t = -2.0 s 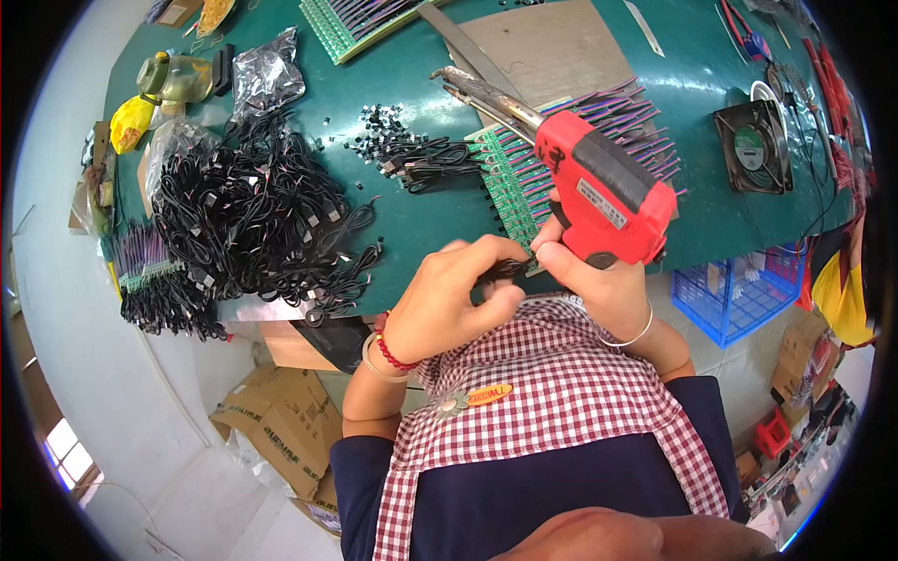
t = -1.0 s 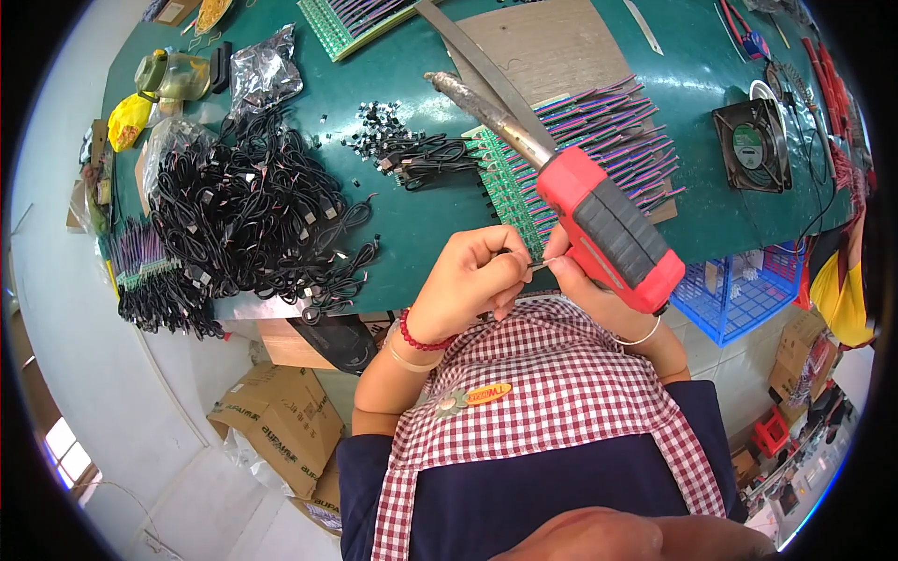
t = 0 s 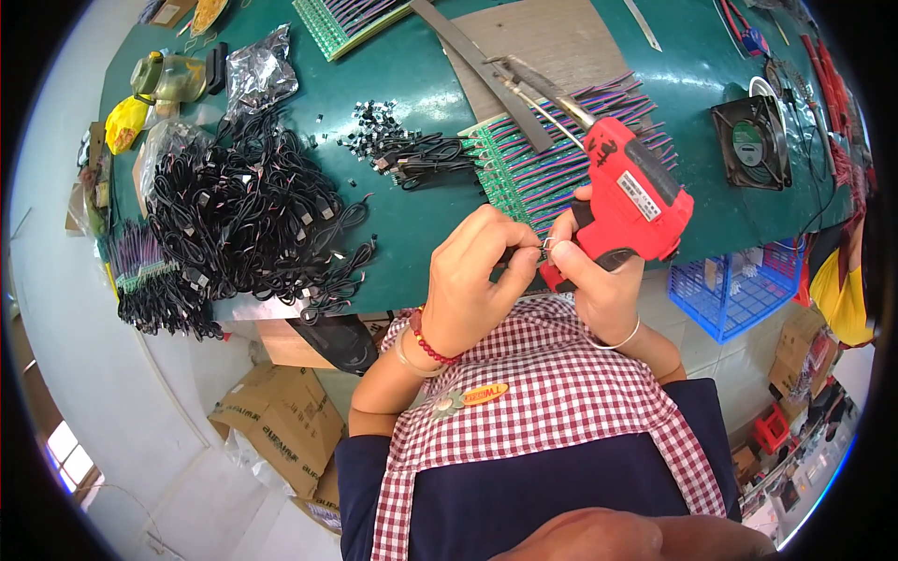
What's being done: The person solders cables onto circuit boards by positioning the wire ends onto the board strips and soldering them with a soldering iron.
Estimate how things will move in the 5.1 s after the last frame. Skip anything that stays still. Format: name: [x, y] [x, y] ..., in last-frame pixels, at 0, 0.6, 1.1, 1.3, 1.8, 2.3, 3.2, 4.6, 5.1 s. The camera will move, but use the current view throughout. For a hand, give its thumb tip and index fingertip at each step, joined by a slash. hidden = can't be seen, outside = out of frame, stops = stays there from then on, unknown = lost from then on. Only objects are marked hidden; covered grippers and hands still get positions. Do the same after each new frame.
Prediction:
red soldering gun: [620, 180] [639, 220] [625, 241] [623, 242] [630, 244] [630, 243] [619, 254] [672, 220] [673, 202]
black USB cable: [511, 257] [461, 162] [464, 161] [465, 160] [465, 159] [465, 158] [464, 154] [440, 186] hidden
black USB cable: hidden hidden hidden hidden hidden hidden hidden [350, 252] [424, 207]
left hand: [529, 250]/[524, 243] [480, 179]/[474, 175] [479, 181]/[475, 179] [480, 180]/[476, 178] [479, 180]/[475, 179] [478, 179]/[475, 179] [478, 176]/[473, 174] [365, 262]/[351, 242] [442, 235]/[433, 186]
right hand: [557, 248]/[577, 189] [620, 259]/[611, 229] [607, 284]/[607, 263] [603, 288]/[604, 266] [611, 283]/[611, 253] [610, 282]/[610, 253] [602, 291]/[603, 279] [644, 256]/[638, 223] [628, 243]/[639, 201]

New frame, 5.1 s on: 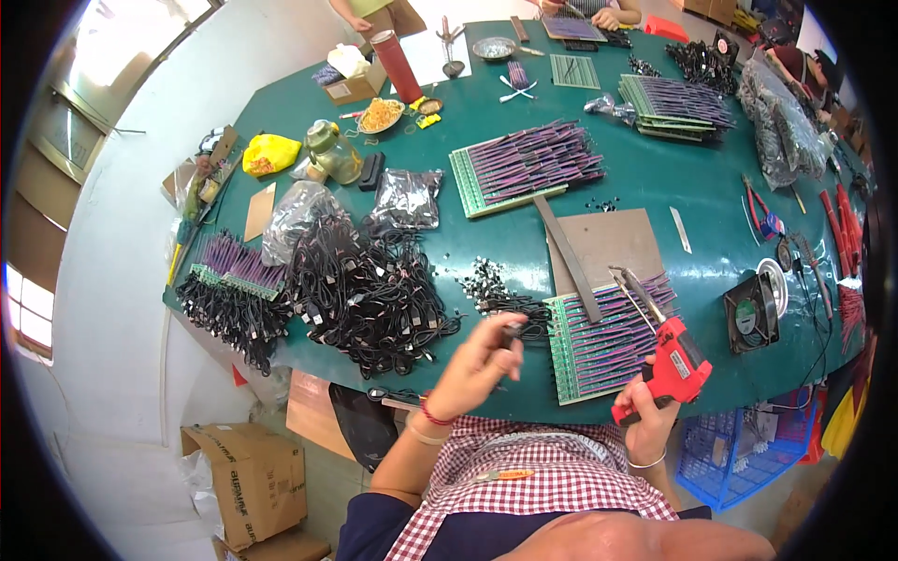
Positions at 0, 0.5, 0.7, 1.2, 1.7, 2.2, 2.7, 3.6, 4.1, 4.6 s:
red soldering gun: [673, 353] [633, 340] [639, 342] [607, 344] [596, 349] [611, 350] [617, 351] [624, 344] [622, 334] [625, 331]
black USB cable: [511, 334] [574, 381] [571, 370] [531, 360] [519, 360] [502, 380] [500, 385] [512, 379] [539, 389] [540, 386]
left hand: [517, 355]/[520, 322] [577, 393]/[575, 365] [575, 385]/[575, 358] [538, 359]/[512, 329] [515, 352]/[498, 334] [498, 374]/[475, 354] [500, 382]/[469, 369] [506, 378]/[481, 367] [563, 389]/[556, 383] [560, 379]/[557, 383]
right hand: [638, 382]/[651, 356] [600, 375]/[610, 357] [598, 382]/[612, 357] [572, 380]/[581, 364] [560, 382]/[569, 365] [568, 389]/[573, 372] [573, 388]/[591, 353] [571, 382]/[590, 348] [574, 378]/[589, 352] [584, 369]/[603, 335]

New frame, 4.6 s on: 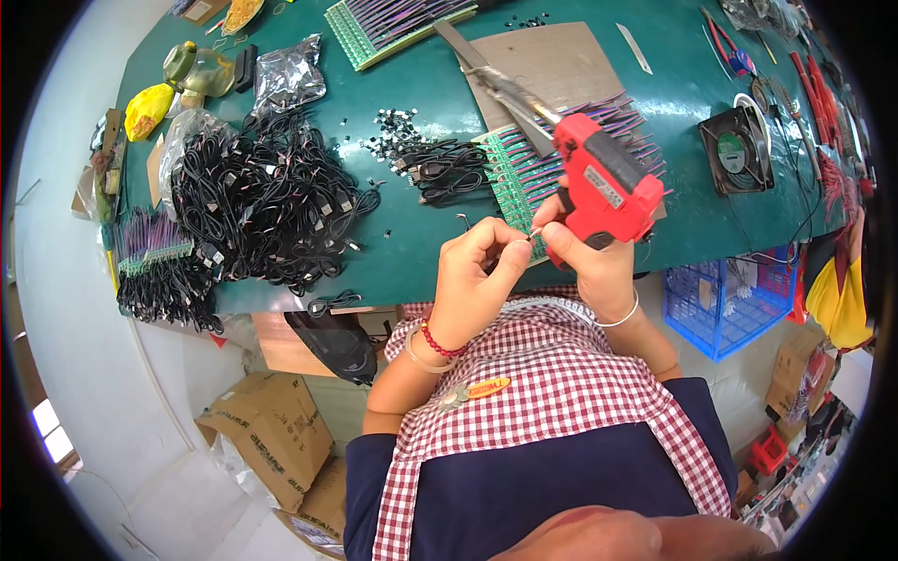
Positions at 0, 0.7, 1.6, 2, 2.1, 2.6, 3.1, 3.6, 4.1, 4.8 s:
red soldering gun: [595, 171] [584, 187] [592, 176] [623, 184] [638, 201] [622, 246] [618, 251] [619, 252] [622, 251] [628, 254]
black USB cable: [497, 255] [498, 262] [523, 241] [472, 198] [473, 177] [479, 160] [484, 158] stops
left hand: [521, 242]/[518, 247] [530, 254]/[525, 251] [528, 245]/[526, 232] [502, 216]/[504, 205] [496, 198]/[497, 189] [490, 187]/[493, 180] stops
right hand: [550, 226]/[565, 177] [543, 249]/[549, 208] [554, 233]/[563, 188] [579, 227]/[590, 191] [601, 237]/[608, 205] [608, 281]/[608, 261] [607, 285]/[608, 272] [606, 287]/[608, 265] [606, 286]/[608, 272] [610, 288]/[613, 264]

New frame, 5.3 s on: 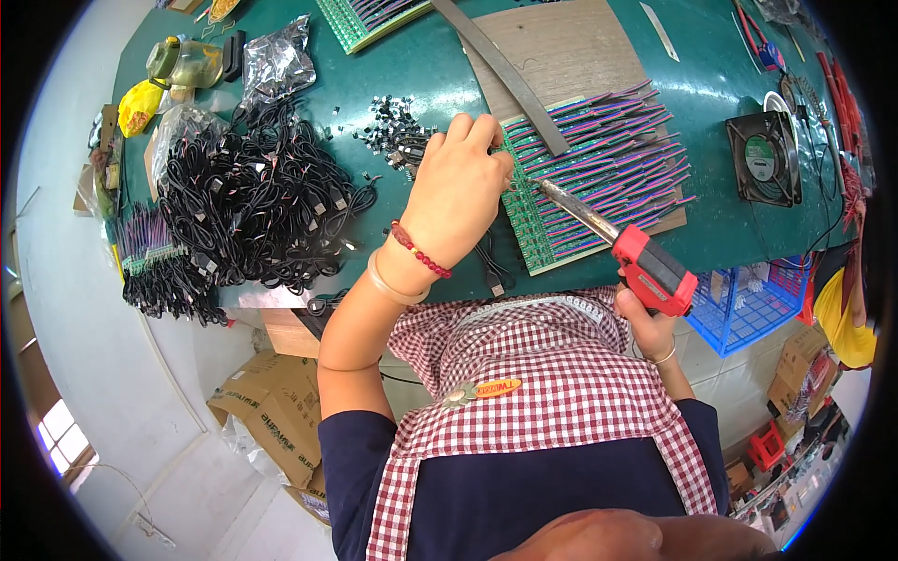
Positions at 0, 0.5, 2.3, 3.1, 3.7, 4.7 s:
red soldering gun: [640, 259] [637, 263] [651, 262] [637, 258] [677, 244] [607, 203]
black USB cable: [494, 149] [491, 149] [490, 151] [492, 153] [448, 188] [448, 188]
black USB cable: [491, 264] [491, 264] [491, 264] [491, 264] [493, 267] [498, 232]
left hand: [501, 181]/[499, 178] [501, 180]/[500, 176] [501, 182]/[501, 177] [500, 181]/[499, 177] [488, 284]/[499, 268] [470, 240]/[457, 203]
right hand: [619, 295]/[624, 269] [619, 298]/[624, 275] [625, 296]/[629, 268] [618, 293]/[623, 264] [645, 274]/[645, 242] [559, 255]/[565, 241]

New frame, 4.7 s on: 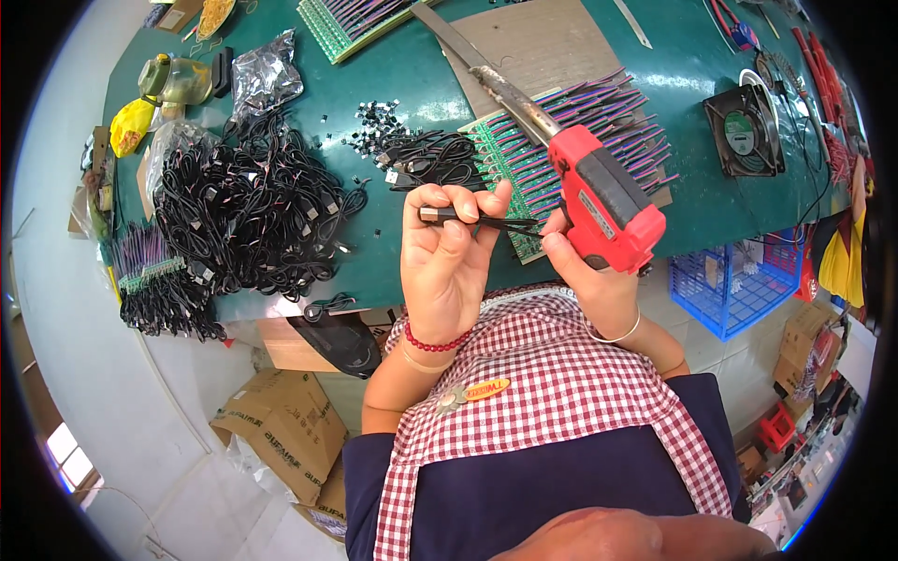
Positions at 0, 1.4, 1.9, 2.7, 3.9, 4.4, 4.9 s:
red soldering gun: [589, 185] [585, 210] [719, 228] [600, 197] [590, 202] [570, 236] [586, 204]
black USB cable: [484, 220] [510, 275] [494, 286] [504, 271] [505, 268] [514, 277] [512, 274]
left hand: [457, 228]/[442, 194] [543, 258]/[537, 258] [516, 236]/[517, 246] [536, 253]/[530, 254] [539, 267]/[530, 262] [543, 277]/[529, 280] [539, 271]/[531, 266]
right hand: [547, 240]/[551, 226] [541, 265]/[564, 212] [660, 264]/[675, 221] [561, 254]/[559, 228] [559, 260]/[566, 221] [557, 263]/[562, 234] [550, 260]/[556, 226]

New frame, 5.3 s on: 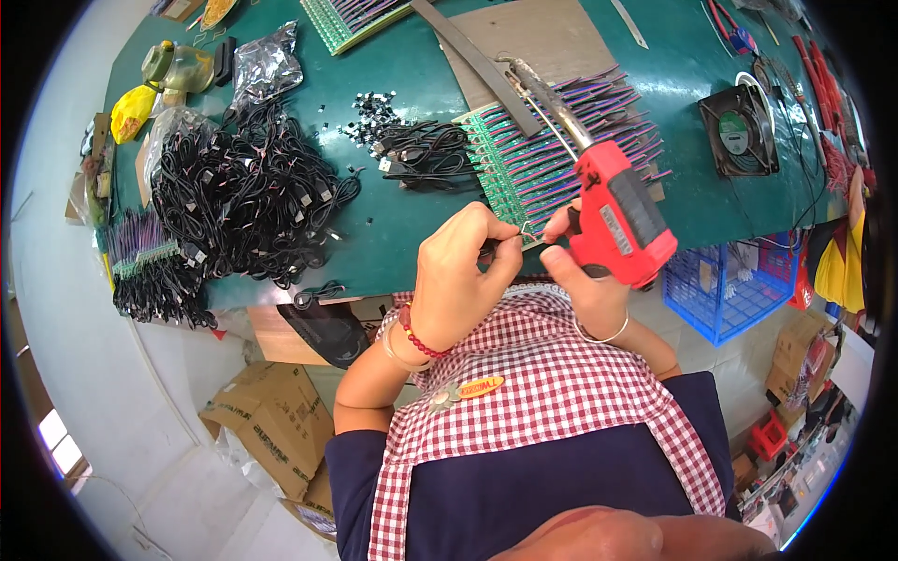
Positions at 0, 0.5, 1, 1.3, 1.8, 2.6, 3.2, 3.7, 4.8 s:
red soldering gun: [612, 203] [580, 168] [582, 163] [607, 177] [570, 169] [636, 229] [620, 249] stops
black USB cable: [491, 250] [493, 250] [504, 253] [491, 241] [499, 252] [464, 170] stops
left hand: [513, 240]/[504, 235] [520, 245]/[516, 235] [522, 241]/[518, 235] [513, 230]/[507, 225] [520, 235]/[516, 227] [481, 185]/[479, 179] stops
right hand: [545, 254]/[564, 205] [546, 242]/[551, 190] [548, 224]/[553, 181] [547, 234]/[563, 182] [543, 238]/[544, 189] [623, 265]/[609, 242] [602, 291]/[602, 278] [608, 290]/[607, 263] [607, 291]/[605, 260]

